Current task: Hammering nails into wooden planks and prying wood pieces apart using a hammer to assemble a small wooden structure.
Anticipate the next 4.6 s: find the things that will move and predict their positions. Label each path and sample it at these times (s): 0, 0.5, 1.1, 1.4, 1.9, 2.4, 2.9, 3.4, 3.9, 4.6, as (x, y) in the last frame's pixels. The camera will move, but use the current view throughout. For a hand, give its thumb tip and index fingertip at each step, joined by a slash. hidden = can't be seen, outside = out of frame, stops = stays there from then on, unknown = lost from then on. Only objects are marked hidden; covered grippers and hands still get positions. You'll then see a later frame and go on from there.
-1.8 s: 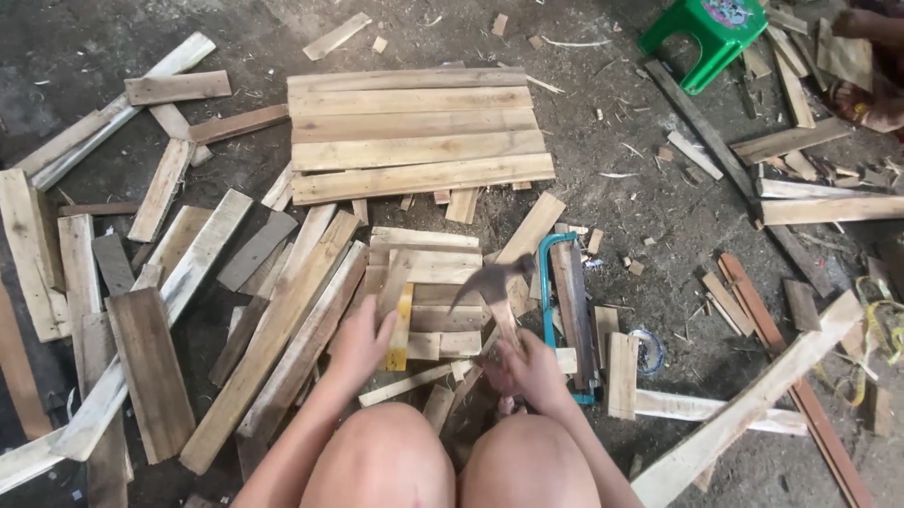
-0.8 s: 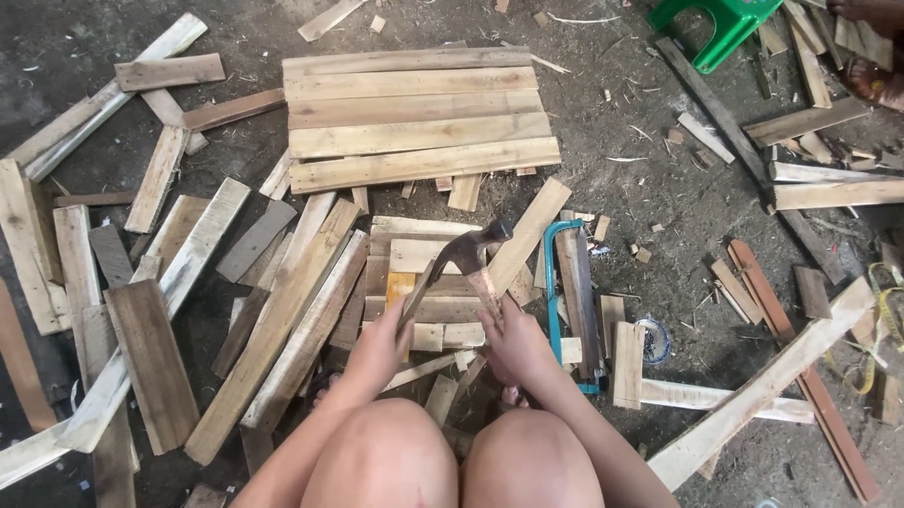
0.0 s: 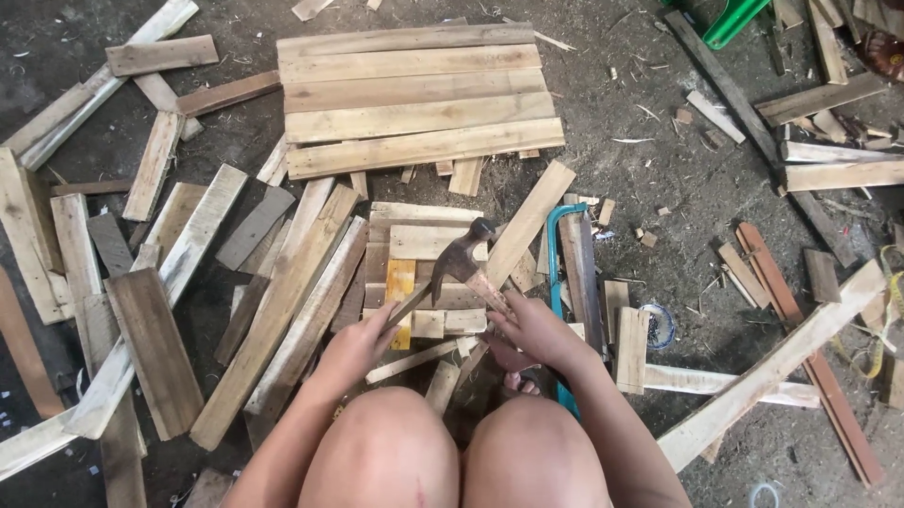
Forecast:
claw hammer: (480, 284) (478, 286) (484, 289) (485, 293) (484, 303) (463, 298) (470, 298) (498, 294) (501, 277) (511, 249)
grey-brown wooden slat: (404, 309) (405, 312) (402, 301) (385, 293) (389, 319) (419, 305) (426, 303) (443, 293) (437, 288) (444, 269)
left hand: (395, 332)/(397, 306) (393, 343)/(394, 319) (396, 331)/(390, 309) (391, 319)/(378, 317) (381, 302)/(395, 308) (412, 297)/(418, 286) (418, 293)/(414, 278) (381, 275)/(379, 263) (390, 265)/(388, 226) (384, 263)/(389, 253)
right hand: (490, 321)/(508, 320) (491, 323)/(509, 322) (479, 321)/(499, 328) (471, 330)/(489, 333) (473, 339)/(486, 340) (446, 359)/(466, 321) (451, 359)/(473, 324) (477, 341)/(492, 333) (479, 328)/(499, 315) (488, 286)/(507, 276)

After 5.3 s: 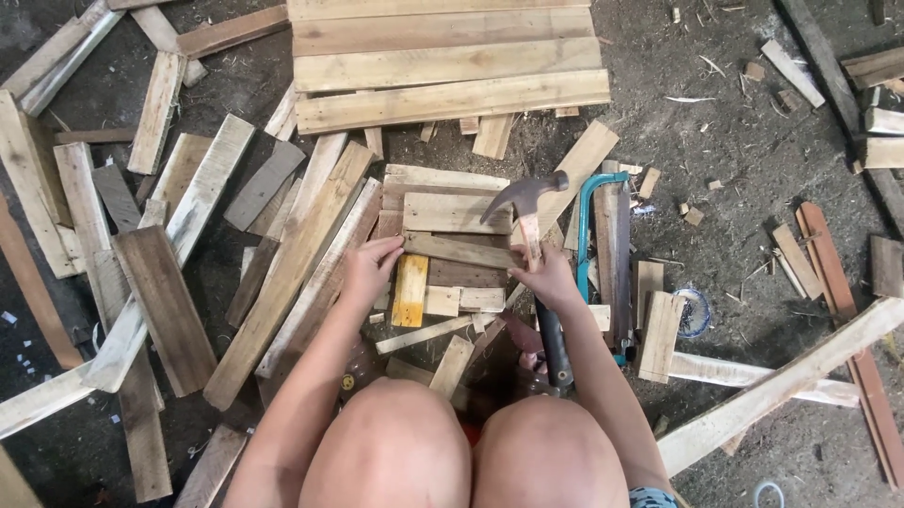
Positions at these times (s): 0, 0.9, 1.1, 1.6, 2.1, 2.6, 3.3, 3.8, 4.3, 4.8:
claw hammer: (530, 231) (522, 234) (520, 232) (517, 234) (527, 231) (533, 246) (479, 258) (462, 261) (461, 257) (489, 245)
grey-brown wooden slat: (460, 251) (459, 246) (459, 245) (456, 246) (457, 243) (456, 247) (446, 240) stops
left hand: (400, 253)/(403, 244) (404, 251)/(402, 240) (404, 252)/(403, 244) (407, 252)/(406, 244) (405, 252)/(402, 244) (405, 253)/(402, 241) (398, 300)/(409, 316) (408, 301)/(416, 322) (414, 304)/(421, 326) (417, 303)/(423, 326)
right hand: (504, 276)/(522, 263) (504, 264)/(522, 257) (508, 265)/(524, 257) (502, 266)/(518, 256) (507, 262)/(525, 258) (509, 282)/(517, 281) (471, 285)/(469, 271) (450, 285)/(463, 276) (454, 282)/(466, 283) (470, 286)/(477, 290)

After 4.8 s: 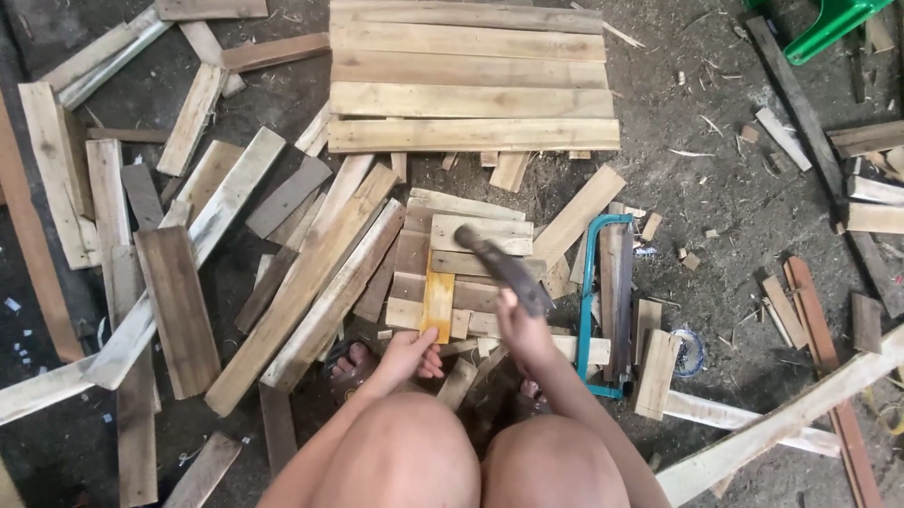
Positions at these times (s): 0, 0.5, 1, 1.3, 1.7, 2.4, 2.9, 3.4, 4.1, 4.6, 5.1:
claw hammer: (511, 278) (502, 282) (472, 286) (466, 276) (452, 289) (533, 288) (566, 295) (591, 305) (589, 307) (595, 308) (523, 307)
grey-brown wooden slat: (484, 265) (484, 265) (484, 265) (484, 265) (484, 265) (484, 272) (488, 267) (406, 215) (484, 241) (495, 294) (490, 293)
yellow wood strip with pale slat nailed on: (438, 299) (439, 304) (441, 306) (438, 303) (440, 307) (429, 295) (420, 288) (376, 258) (402, 273) (435, 317) (439, 319)
left hand: (435, 327)/(437, 350) (439, 332)/(439, 356) (441, 336)/(440, 358) (439, 334)/(438, 356) (443, 337)/(441, 361) (420, 336)/(407, 354) (401, 320)/(410, 339) (352, 305)/(342, 289) (375, 311)/(390, 323) (420, 349)/(427, 355) (442, 306)/(414, 313)
right hand: (492, 315)/(495, 320) (484, 306)/(489, 305) (471, 314)/(480, 311) (471, 307)/(480, 314) (456, 308)/(460, 300) (519, 313)/(525, 320) (546, 319)/(539, 330) (574, 317)/(563, 328) (574, 318)/(562, 329) (583, 318)/(570, 326) (514, 332)/(518, 342)

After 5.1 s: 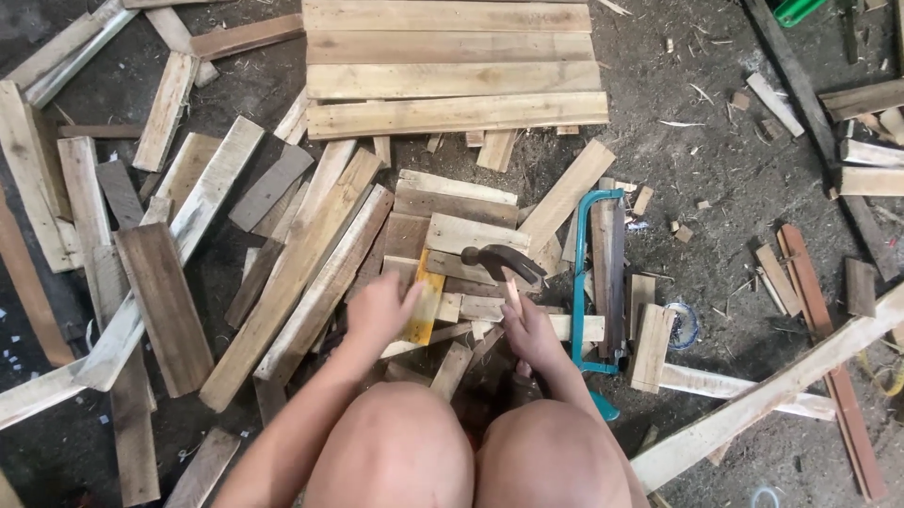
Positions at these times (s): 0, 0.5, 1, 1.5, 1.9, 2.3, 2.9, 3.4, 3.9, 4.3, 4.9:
claw hammer: (511, 284) (509, 291) (511, 289) (509, 287) (510, 288) (505, 289) (503, 290) (501, 290) (500, 285) (500, 278) (469, 284)
left hand: (428, 286)/(402, 295) (450, 266)/(428, 267) (446, 270)/(427, 271) (459, 269)/(425, 272) (443, 264)/(428, 271) (449, 272)/(423, 274) (432, 265)/(424, 273) (443, 282)/(418, 290) (438, 338)/(429, 364) (436, 321)/(438, 325) (436, 318)/(435, 325)
right hand: (504, 309)/(508, 318) (505, 319)/(510, 325) (507, 315)/(512, 321) (506, 313)/(512, 316) (505, 312)/(512, 314) (504, 313)/(510, 312) (503, 311)/(509, 304) (502, 312)/(510, 301) (495, 308)/(503, 306) (492, 303)/(495, 288) (471, 305)/(480, 295)

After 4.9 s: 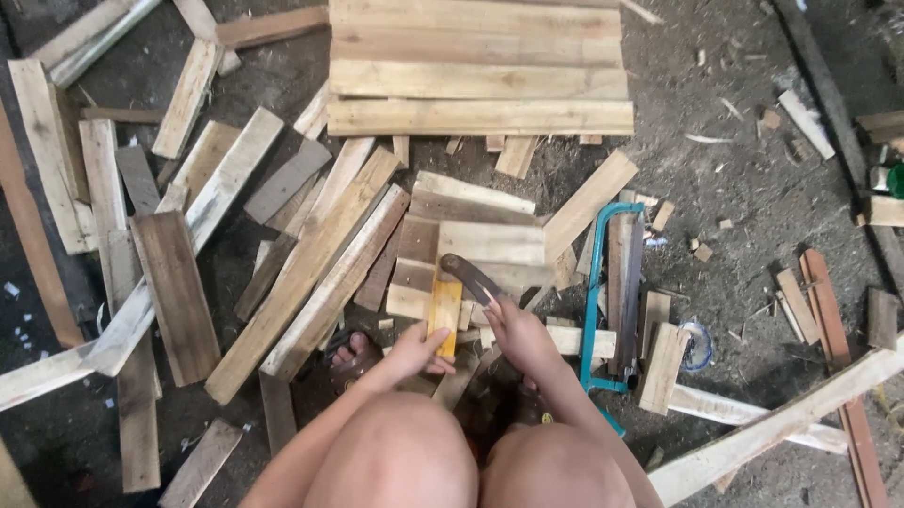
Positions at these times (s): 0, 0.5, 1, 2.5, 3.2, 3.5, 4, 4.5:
claw hammer: (484, 294) (482, 294) (488, 281) (519, 306) (516, 300) stops
left hand: (448, 326)/(446, 332) (449, 323)/(447, 331) (449, 322)/(445, 332) (454, 272)/(443, 275) (441, 274)/(437, 280) (454, 279)/(440, 283) (452, 279)/(449, 271) (449, 278)/(445, 274)
right hand: (486, 316)/(494, 306) (484, 322)/(496, 320) (483, 306)/(495, 306) (516, 328)/(524, 323) (515, 320)/(525, 315) (516, 317)/(525, 316) stops

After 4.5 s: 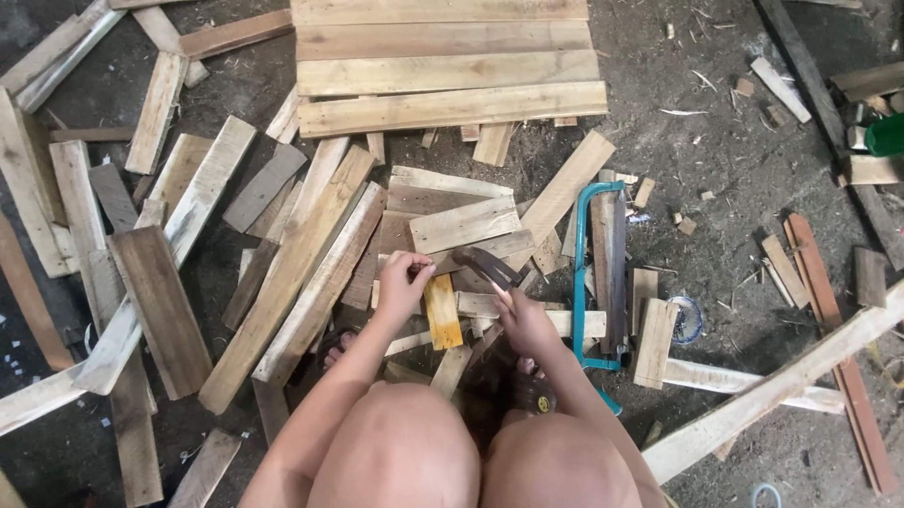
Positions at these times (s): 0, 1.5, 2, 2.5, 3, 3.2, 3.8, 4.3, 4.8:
claw hammer: (496, 284) (480, 286) (488, 284) (464, 292) (493, 268) (492, 274) (475, 273) (466, 282) (513, 267)
left hand: (433, 268)/(429, 264) (439, 278)/(422, 259) (434, 316)/(414, 336) (454, 321)/(456, 323) (454, 324)/(453, 330) (451, 322)/(449, 332) (452, 322)/(449, 330) (451, 320)/(448, 329) (435, 324)/(431, 335)
right hand: (498, 307)/(507, 305) (478, 307)/(490, 307) (486, 308)/(501, 315) (470, 313)/(484, 314) (486, 303)/(497, 314) (477, 307)/(481, 302) (463, 303)/(477, 307) (464, 305)/(481, 308) (504, 293)/(512, 298)

